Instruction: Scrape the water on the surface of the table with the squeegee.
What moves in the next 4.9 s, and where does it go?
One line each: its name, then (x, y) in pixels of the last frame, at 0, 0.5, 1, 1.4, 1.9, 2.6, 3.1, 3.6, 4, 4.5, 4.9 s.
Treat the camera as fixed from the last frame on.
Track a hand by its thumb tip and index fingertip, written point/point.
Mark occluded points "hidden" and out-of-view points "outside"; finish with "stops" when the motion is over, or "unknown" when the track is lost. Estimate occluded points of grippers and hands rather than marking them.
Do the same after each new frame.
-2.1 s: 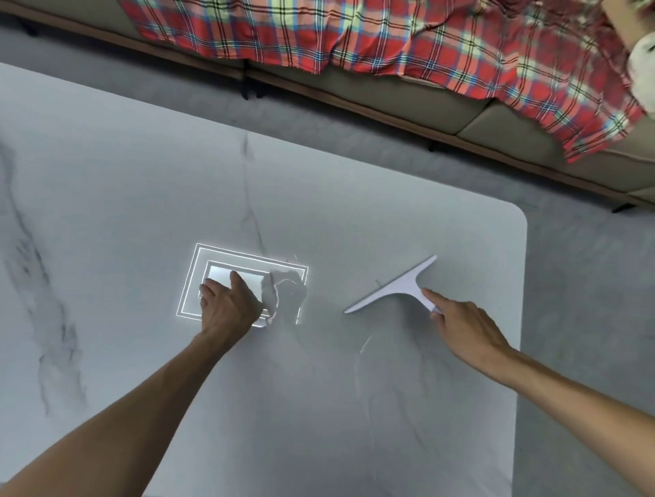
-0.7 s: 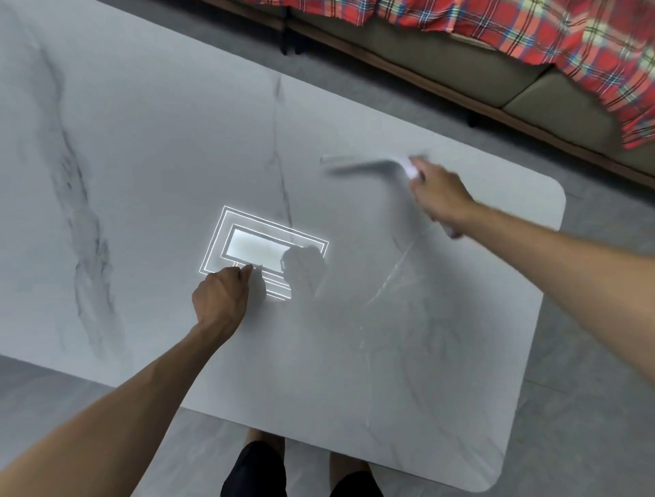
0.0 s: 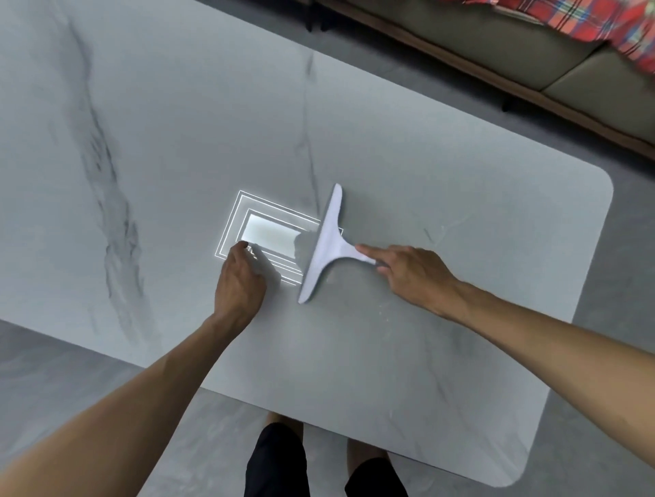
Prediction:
white squeegee with gray handle: (334, 246) (475, 203) (508, 189) (542, 222) (546, 245) (609, 203) (630, 244) (588, 242) (556, 293) (436, 268) (484, 358)
left hand: (256, 268)/(249, 245) (361, 280)/(356, 238) (382, 270)/(374, 233) (383, 267)/(376, 232) (387, 265)/(377, 233) (406, 269)/(388, 239) (408, 265)/(388, 236) (405, 265)/(387, 237) (379, 295)/(378, 267) (327, 348)/(322, 317) (343, 371)/(338, 389)
right hand: (386, 268)/(361, 247) (522, 234)/(508, 208) (523, 235)/(520, 208) (568, 249)/(560, 225) (557, 283)/(556, 257) (610, 240)/(600, 223) (631, 270)/(615, 253) (586, 275)/(578, 262) (567, 308)/(547, 297) (458, 304)/(450, 280) (524, 399)/(509, 366)

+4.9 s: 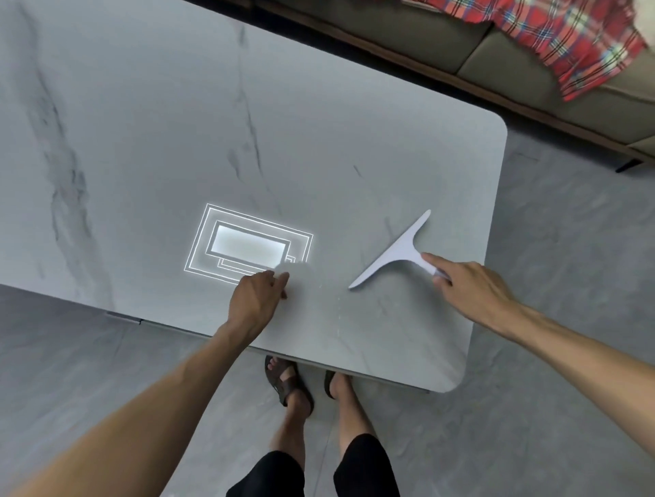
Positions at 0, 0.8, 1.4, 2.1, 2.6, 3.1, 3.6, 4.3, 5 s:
white squeegee with gray handle: (403, 250) (272, 318) (400, 307) (383, 341) (442, 334) (351, 332) (450, 271) (458, 120) (474, 248)
left hand: (281, 272)/(280, 295) (246, 333)/(239, 305) (298, 332)/(292, 310) (333, 357)/(326, 333) (336, 346)/(333, 328) (307, 337)/(304, 319) (371, 302)/(357, 277) (371, 287)/(343, 237) (368, 281)/(353, 240)
right hand: (437, 275)/(423, 253) (306, 316)/(291, 305) (439, 318)/(426, 300) (423, 340)/(410, 329) (479, 330)/(460, 320) (383, 317)/(371, 312) (488, 282)/(477, 271) (459, 130)/(448, 137) (506, 274)/(494, 254)

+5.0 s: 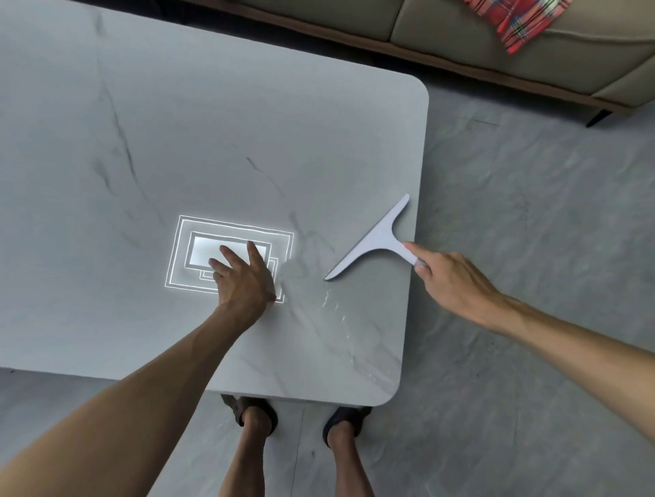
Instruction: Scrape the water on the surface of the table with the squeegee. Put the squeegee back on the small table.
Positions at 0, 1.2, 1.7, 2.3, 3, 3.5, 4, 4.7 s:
white squeegee with gray handle: (382, 238) (285, 396) (369, 421) (409, 369) outside hidden hidden outside
left hand: (272, 290)/(249, 245) (225, 358)/(223, 327) (302, 406)/(285, 373) (305, 406)/(294, 381) unknown
right hand: (419, 264)/(405, 242) (323, 386)/(325, 374) (394, 402)/(399, 392) (445, 347)/(450, 339) outside unknown

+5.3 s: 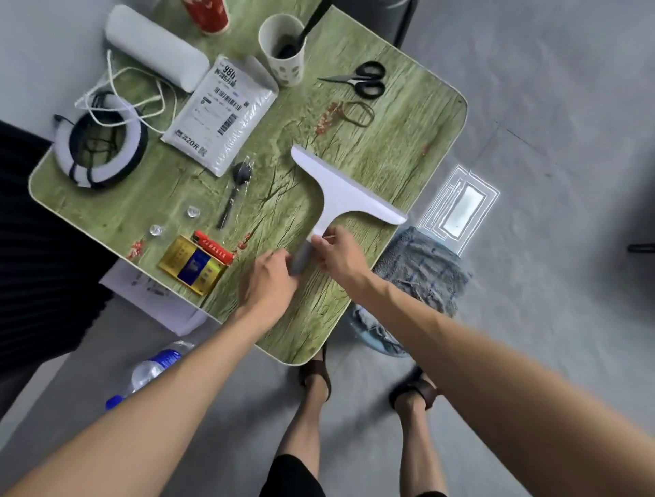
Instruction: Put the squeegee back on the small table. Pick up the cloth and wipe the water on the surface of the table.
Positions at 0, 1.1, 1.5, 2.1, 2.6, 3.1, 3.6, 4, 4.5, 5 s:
white squeegee with gray handle: (339, 198) (359, 204) (359, 204) hidden hidden hidden hidden hidden hidden hidden
frayed gray cloth: (414, 282) (403, 295) (517, 298) outside outside outside outside outside outside outside
left hand: (295, 269)/(290, 256) (405, 290)/(393, 289) (643, 303)/(617, 288) unknown
right hand: (318, 237)/(319, 238) (433, 300)/(430, 288) (651, 319)/(637, 292) unknown

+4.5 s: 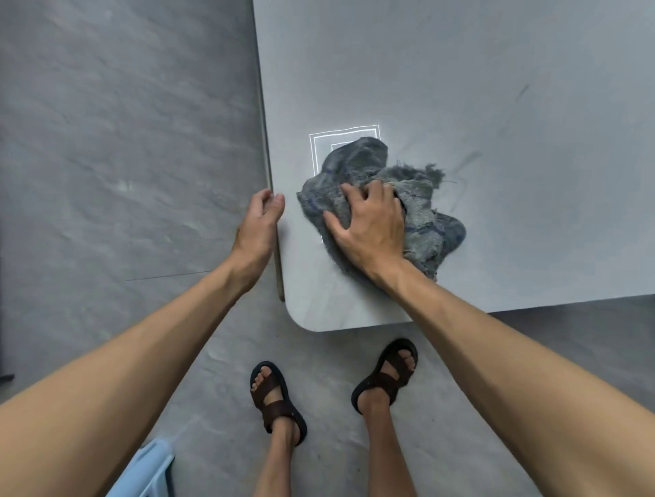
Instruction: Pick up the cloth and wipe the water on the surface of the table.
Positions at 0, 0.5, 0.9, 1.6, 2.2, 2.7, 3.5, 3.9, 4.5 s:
frayed gray cloth: (377, 210) (354, 244) (376, 263) (621, 249) (537, 259) (619, 236) (572, 208) (385, 176) (626, 195)
left hand: (279, 196)/(272, 191) (290, 218)/(283, 205) (322, 258)/(301, 229) (416, 251)/(388, 232) (415, 247)/(395, 223) (388, 242)/(378, 209) (339, 234)/(327, 211) (277, 203)/(261, 183) (376, 239)/(375, 217)
right hand: (327, 212)/(349, 189) (289, 280)/(302, 260) (340, 328)/(337, 295) (567, 238)/(610, 225) (512, 302)/(505, 257) (552, 224)/(602, 224) (547, 213)/(579, 195) (337, 210)/(356, 181) (592, 196)/(641, 204)

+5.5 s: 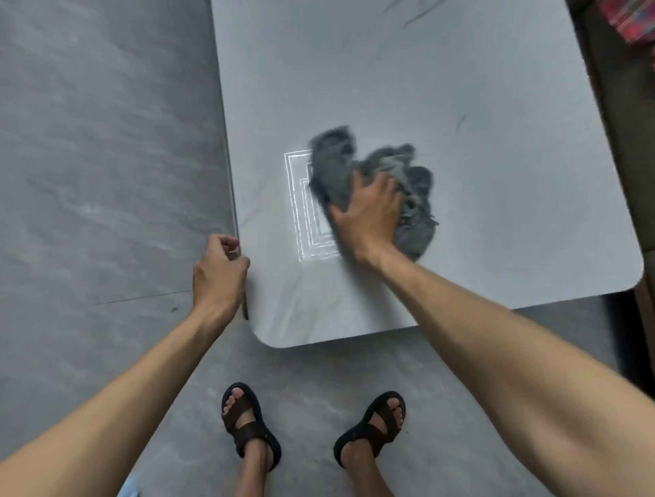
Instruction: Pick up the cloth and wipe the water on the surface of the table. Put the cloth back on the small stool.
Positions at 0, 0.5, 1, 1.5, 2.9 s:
frayed gray cloth: (374, 193) (237, 329) outside outside outside
left hand: (237, 258)/(233, 244) (191, 391)/(201, 367) outside outside outside
right hand: (322, 213)/(348, 187) (212, 344)/(241, 314) outside outside outside

